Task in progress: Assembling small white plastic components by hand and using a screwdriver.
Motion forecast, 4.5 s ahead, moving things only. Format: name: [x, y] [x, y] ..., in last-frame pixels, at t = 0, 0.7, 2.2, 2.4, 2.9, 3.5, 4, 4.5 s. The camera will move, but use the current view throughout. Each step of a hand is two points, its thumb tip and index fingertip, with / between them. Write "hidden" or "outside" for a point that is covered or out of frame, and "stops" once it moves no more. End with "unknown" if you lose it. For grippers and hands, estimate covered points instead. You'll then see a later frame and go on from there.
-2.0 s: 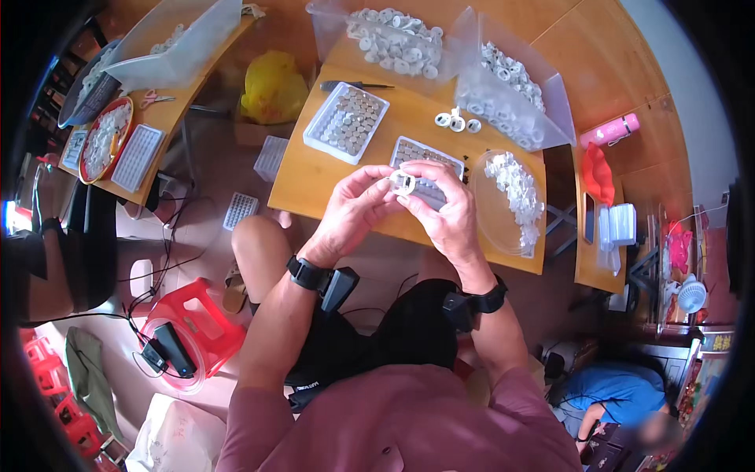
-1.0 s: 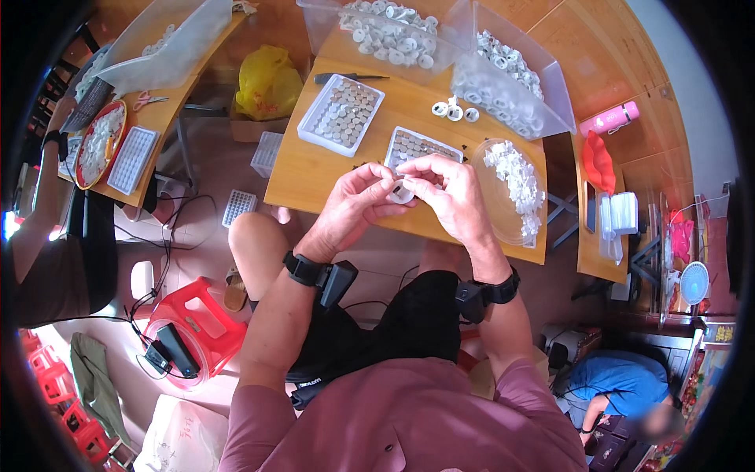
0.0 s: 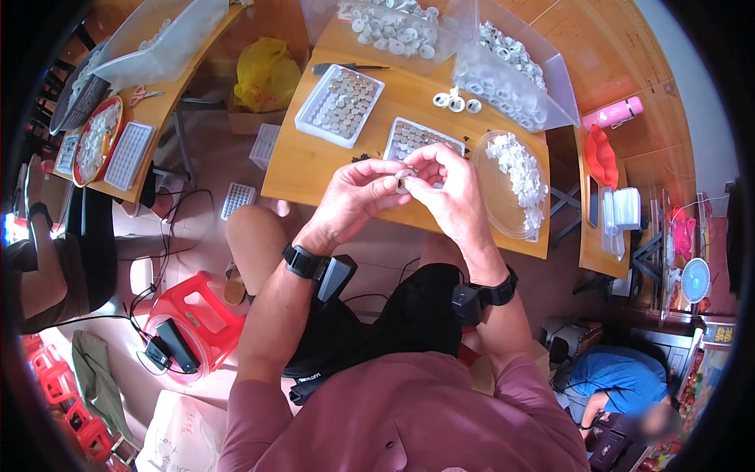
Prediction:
round white plastic housing: [403, 181] [383, 155] [390, 163] [392, 163] [393, 164] [393, 164] [395, 167] [397, 169]
silver button cell battery: hidden hidden hidden hidden hidden [433, 169] [403, 165] [399, 169]
left hand: [390, 179]/[404, 168] [370, 159]/[383, 139] [374, 160]/[390, 145] [375, 161]/[391, 146] [378, 162]/[394, 147] [378, 162]/[393, 147] [380, 164]/[395, 150] [386, 167]/[398, 153]
right hand: [408, 178]/[410, 164] [457, 156]/[455, 150] [448, 166]/[445, 161] [447, 169]/[443, 164] [447, 167]/[441, 161] [439, 169]/[435, 162] [413, 170]/[415, 164] [409, 171]/[408, 167]

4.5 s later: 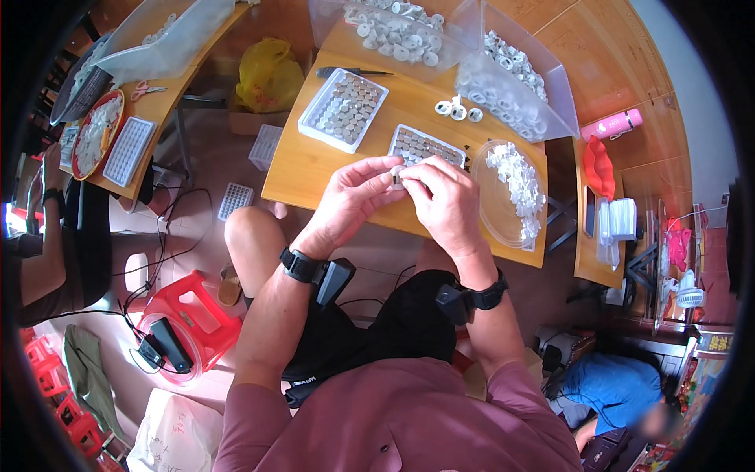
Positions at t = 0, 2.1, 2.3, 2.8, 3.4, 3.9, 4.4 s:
silver button cell battery: hidden [435, 169] [416, 170] [399, 173] [400, 178] hidden hidden
right hand: [409, 178]/[409, 175] [442, 173]/[440, 167] [426, 174]/[425, 167] [411, 177]/[411, 172] stops

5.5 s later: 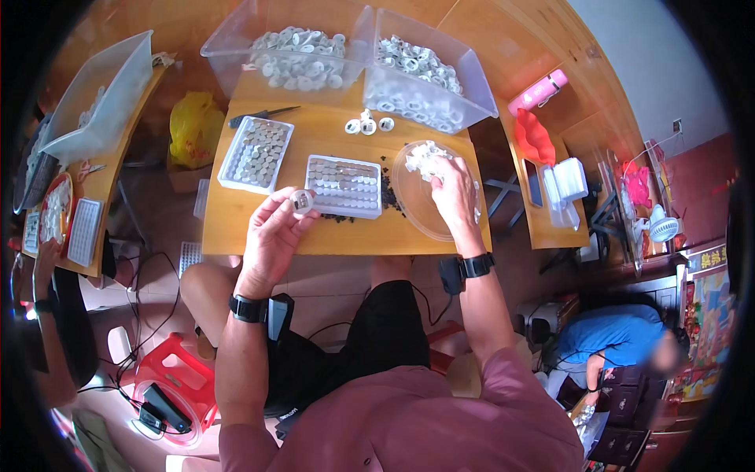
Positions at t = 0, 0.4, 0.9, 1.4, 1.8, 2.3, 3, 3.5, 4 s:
round white plastic housing: [302, 201] [302, 201] [302, 202] [301, 202] [305, 205] [311, 206] [321, 214] stops
small white plastic cover: hidden hidden hidden [436, 190] [424, 194] [344, 202] [319, 208] stops
left hand: [286, 201]/[298, 189] [286, 203]/[298, 189] [284, 202]/[297, 189] [284, 203]/[297, 189] [290, 205]/[302, 191] [296, 205]/[310, 194] [304, 211]/[318, 197] [304, 212]/[318, 197] [313, 214]/[321, 201]
right hand: [438, 176]/[435, 163] [438, 192]/[432, 175] [447, 189]/[446, 179] [442, 190]/[442, 187] [422, 200]/[421, 190] [349, 204]/[351, 195] [333, 210]/[331, 203] [328, 212]/[327, 203] [326, 211]/[329, 204]

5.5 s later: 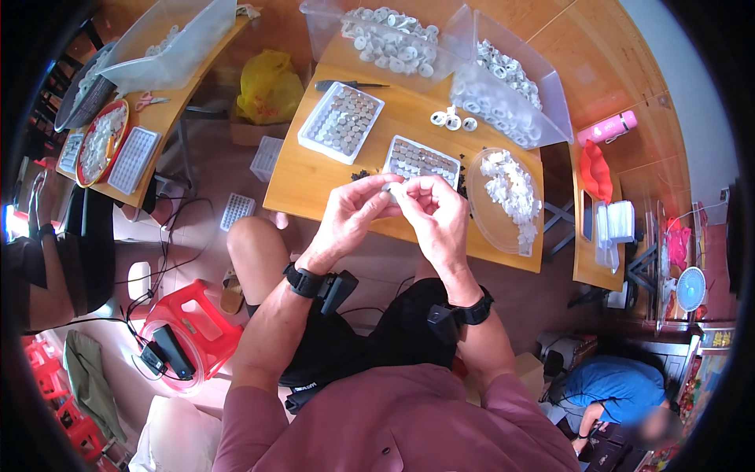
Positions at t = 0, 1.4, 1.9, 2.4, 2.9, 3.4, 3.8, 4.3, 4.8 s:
small white plastic cover: [395, 185] [396, 188] [402, 187] [400, 191] [405, 188] [405, 186] [404, 188] [403, 191] [432, 197]
right hand: [401, 191]/[406, 191] [401, 193]/[407, 192] [408, 191]/[412, 189] [406, 196]/[409, 193] [412, 194]/[417, 187] [414, 195]/[417, 188] [402, 199]/[408, 183] [404, 199]/[414, 189] [437, 201]/[442, 198]

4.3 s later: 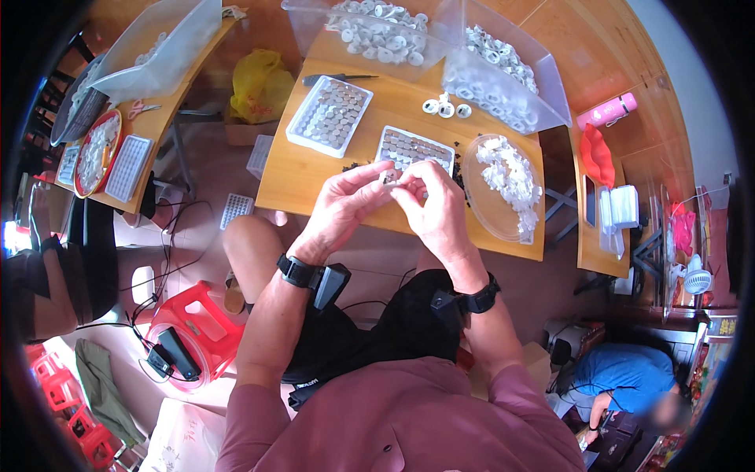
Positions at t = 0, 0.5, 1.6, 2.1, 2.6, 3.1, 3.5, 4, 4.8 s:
round white plastic housing: [390, 178] [380, 178] [336, 153] [339, 160] [355, 165] [381, 184] [382, 178] [387, 178] [388, 175]
small white plastic cover: [395, 183] [425, 187] [463, 216] stops
dark gray screwdriver: [339, 78] [339, 78] [339, 78] [338, 66] [454, 113] [465, 216] [445, 244] [416, 244] [406, 235]
left hand: [379, 186]/[390, 164] [371, 181]/[384, 161] [314, 161]/[330, 133] [321, 165]/[340, 136] [339, 166]/[360, 141] [362, 180]/[386, 161] [366, 174]/[390, 157] [368, 176]/[390, 155] [373, 175]/[393, 152]
right hand: [397, 191]/[406, 180] [431, 191]/[436, 188] [361, 72]/[348, 63] [363, 73]/[358, 65] [445, 128]/[449, 112] [470, 239]/[464, 194] [429, 277]/[449, 226] [408, 278]/[427, 232] [404, 253]/[404, 223]

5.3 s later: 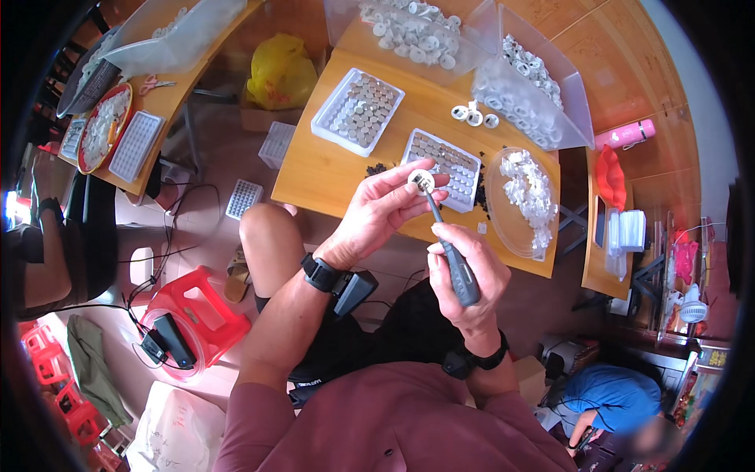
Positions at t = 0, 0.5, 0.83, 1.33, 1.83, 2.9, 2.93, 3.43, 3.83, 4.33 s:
round white plastic housing: [421, 182] [423, 182] [422, 184] [422, 187] [420, 186] [423, 178] [422, 179] [417, 176] [415, 175] [406, 167]
dark gray screwdriver: [448, 245] [447, 239] [445, 236] [444, 237] [438, 236] [451, 228] [445, 228] [433, 236] [432, 229] [420, 216]
left hand: [412, 183]/[429, 160] [416, 184]/[432, 164] [417, 185]/[433, 166] [418, 188]/[432, 171] [418, 190]/[432, 173] [405, 178]/[423, 159] [406, 179]/[423, 159] [404, 182]/[420, 155] [405, 181]/[419, 153] [393, 169]/[406, 148]
right hand: [437, 255]/[444, 229] [438, 246]/[444, 221] [436, 244]/[441, 219] [433, 243]/[437, 219] [429, 236]/[433, 215] [436, 262]/[462, 210] [436, 260]/[462, 210] [434, 249]/[440, 227] [434, 241]/[437, 220] [422, 234]/[425, 207]

